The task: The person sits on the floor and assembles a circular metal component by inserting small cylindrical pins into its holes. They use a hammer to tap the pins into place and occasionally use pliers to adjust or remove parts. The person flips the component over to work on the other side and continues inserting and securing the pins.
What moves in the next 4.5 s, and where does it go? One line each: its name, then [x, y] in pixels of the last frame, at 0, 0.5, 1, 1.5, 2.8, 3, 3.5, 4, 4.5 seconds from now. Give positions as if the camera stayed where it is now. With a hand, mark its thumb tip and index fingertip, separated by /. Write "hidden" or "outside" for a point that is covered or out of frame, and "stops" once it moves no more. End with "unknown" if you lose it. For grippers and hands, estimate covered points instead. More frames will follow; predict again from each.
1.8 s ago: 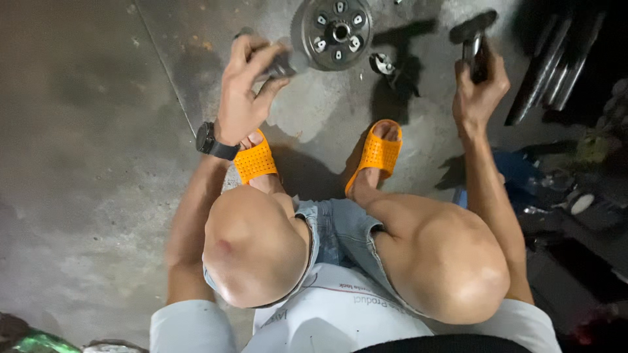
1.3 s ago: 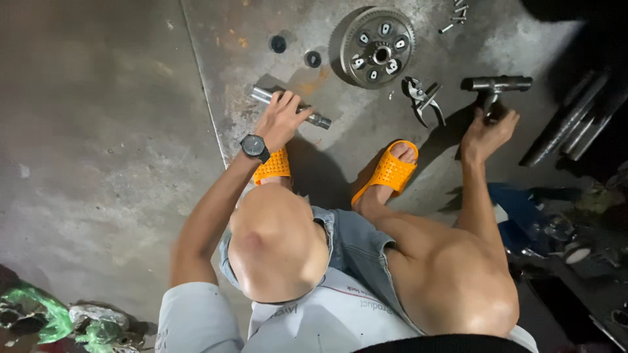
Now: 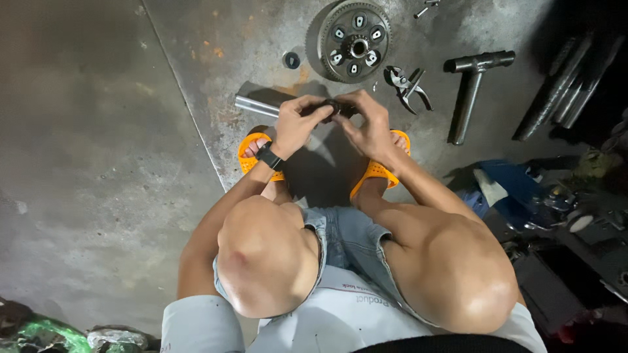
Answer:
cylindrical steel punch rod: [275, 110] [275, 110] [275, 110] [275, 110] [281, 112] [280, 110] [297, 87] [399, 76] [401, 78]
small black bushing: [333, 107] [336, 103] [339, 109] [343, 110] [373, 57] [373, 55] [371, 55] hidden hidden
left hand: [333, 106]/[330, 104] [334, 105]/[337, 103] [343, 103]/[347, 107] [342, 106]/[347, 110] [307, 131]/[306, 105] [282, 112]/[294, 102] [300, 94]/[295, 84] [390, 77]/[407, 61] [393, 76]/[407, 60]
right hand: [334, 116]/[335, 98] [340, 109]/[342, 94] [343, 118]/[348, 94] [340, 117]/[347, 97] [373, 63]/[387, 49] [376, 64]/[385, 43] [378, 62]/[387, 51] [457, 74]/[479, 53] [462, 92]/[487, 78]

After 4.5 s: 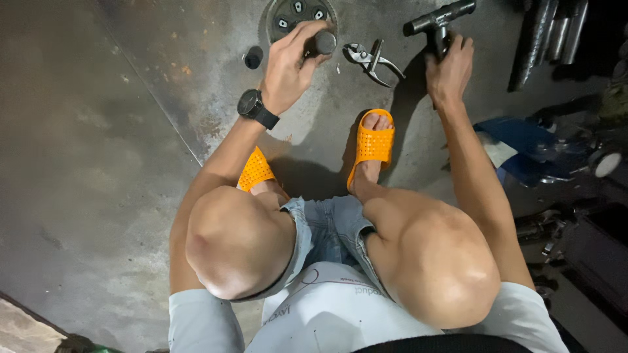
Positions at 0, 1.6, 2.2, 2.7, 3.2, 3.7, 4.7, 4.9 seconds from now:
T-shaped steel hammer: [441, 35] [356, 68] [355, 65] [396, 94] [336, 70] [375, 70] [416, 54] [411, 57]
cylindrical steel punch rod: [321, 43] [313, 48] [313, 48] [322, 55] [311, 59] [317, 49] stops
left hand: [325, 47]/[329, 27] [326, 50]/[334, 28] [318, 50]/[329, 23] [320, 53]/[331, 31] [315, 56]/[324, 42] [314, 50]/[329, 31] [326, 46]/[327, 24] [322, 49]/[330, 32]
right hand: [431, 55]/[451, 34] [369, 100]/[382, 76] [372, 88]/[371, 57] [388, 115]/[400, 84] [360, 88]/[359, 38] [379, 114]/[400, 89] [418, 75]/[428, 92] [414, 79]/[425, 95]

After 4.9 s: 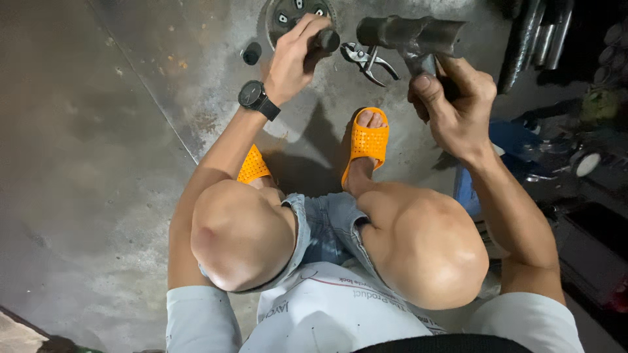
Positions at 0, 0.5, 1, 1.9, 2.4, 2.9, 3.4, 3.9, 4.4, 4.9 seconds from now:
T-shaped steel hammer: [416, 53] [483, 90] [370, 69] [434, 38] [428, 38] stops
cylindrical steel punch rod: [324, 42] [336, 42] [282, 51] [208, 62] [219, 67] stops
left hand: [324, 45]/[333, 28] [320, 47]/[337, 24] [324, 53]/[344, 28] [220, 66]/[204, 52] [228, 72]/[216, 60] [228, 69]/[217, 55] [232, 69]/[215, 45] [302, 64]/outside stops
right hand: [418, 74]/[426, 90] [443, 113]/[431, 126] [382, 88]/[380, 64] [430, 57]/[444, 36] [326, 33]/[327, 25] [327, 37]/[334, 30] [328, 36]/[330, 27] [328, 21]/[327, 21] [318, 31]/[329, 30] [344, 21]/[349, 20]

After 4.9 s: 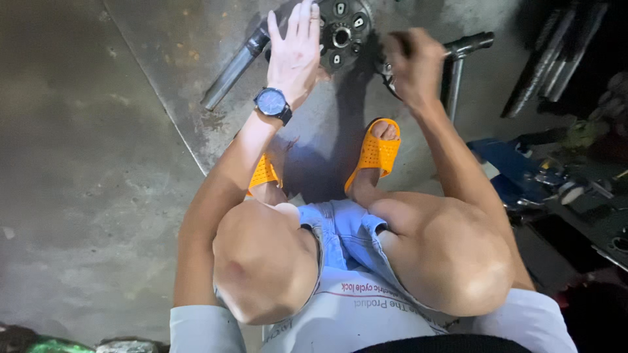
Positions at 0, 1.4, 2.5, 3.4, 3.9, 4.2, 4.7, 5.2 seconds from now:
steel pliers: [389, 75] [378, 65] [359, 77] [389, 71] [394, 96] [385, 79] [376, 49] [379, 52]
round toothed clutch gear: [337, 32] [337, 32] [337, 32] [340, 33] [344, 40] [346, 43] stops
left hand: [330, 75]/[315, 4] [340, 61]/[322, 2] [344, 64]/outside [343, 79]/[342, 3] [344, 93]/[356, 10] [353, 93]/[341, 16] [348, 93]/[346, 21] [351, 89]/[349, 19]
right hand: [384, 43]/[389, 42] [377, 79]/[390, 97] [346, 79]/[358, 95] [386, 80]/[404, 95] [390, 102]/[388, 117] [379, 76]/[365, 89] [368, 53]/[360, 72] [369, 55]/[367, 71]

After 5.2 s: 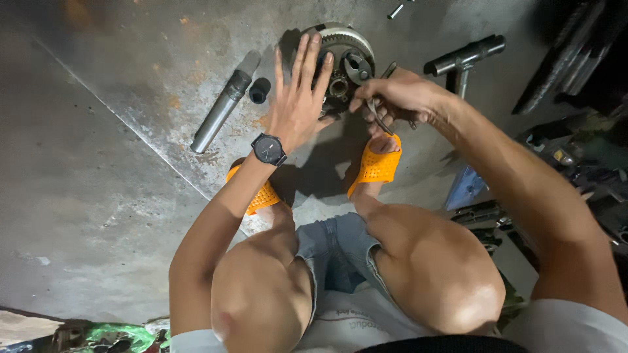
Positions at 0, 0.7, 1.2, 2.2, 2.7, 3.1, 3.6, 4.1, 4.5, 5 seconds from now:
steel pliers: [369, 84] [380, 90] [434, 131] [479, 52] stops
small black bushing: [258, 92] [258, 92] [258, 92] [275, 148] [288, 189] [309, 185] [332, 193] [316, 188] [355, 134] [355, 138]
left hand: [342, 116]/[333, 52] [346, 116]/[335, 41] [352, 128]/[324, 54] [264, 112]/[271, 93] [277, 190]/[282, 156] [299, 175]/[300, 163] [317, 179]/[319, 170] [312, 161]/[310, 160] [310, 133]/[310, 127] [342, 116]/[338, 107]
right hand: [357, 93]/[356, 109] [379, 99]/[403, 109] [432, 130]/[436, 143] [423, 95]/[424, 87] [318, 188]/[322, 169] [315, 171]/[305, 165] [340, 171]/[338, 160] [321, 178]/[315, 166] [361, 116]/[353, 105] [358, 116]/[359, 106]

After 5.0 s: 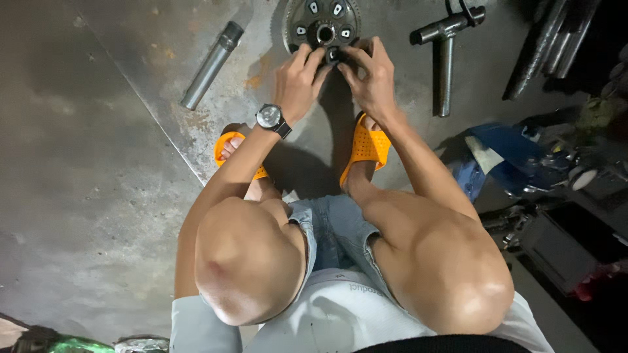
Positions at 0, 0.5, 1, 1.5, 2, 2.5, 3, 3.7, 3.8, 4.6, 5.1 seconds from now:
T-shaped steel hammer: [446, 49] [446, 49] [446, 49] [446, 49] [448, 46] [491, 75] [427, 99] [399, 108] [452, 110] [388, 107] [399, 110]
cylindrical steel punch rod: [212, 66] [212, 66] [212, 66] [209, 66] [323, 62] [336, 52] [340, 51] [337, 57] [347, 52] hidden hidden
round toothed clutch gear: [323, 29] [323, 29] [323, 29] [309, 15] [309, 25] stops
left hand: [328, 62]/[323, 52] [322, 58]/[322, 57] [304, 67]/[305, 54] [211, 71]/[207, 60] [323, 67]/[345, 51] [344, 60]/[352, 43] [349, 58]/[357, 38] [342, 56]/[356, 44] [334, 57]/[355, 40] [334, 65]/[347, 50] [325, 56]/[353, 40]
right hand: [342, 60]/[343, 47] [339, 59]/[345, 52] [343, 68]/[351, 41] [343, 48]/[353, 12] [435, 72]/[458, 57] [455, 95]/[463, 96] [418, 130]/[427, 87] [412, 126]/[416, 102] [451, 141]/[470, 139] [399, 138]/[417, 119] [398, 137]/[397, 105]

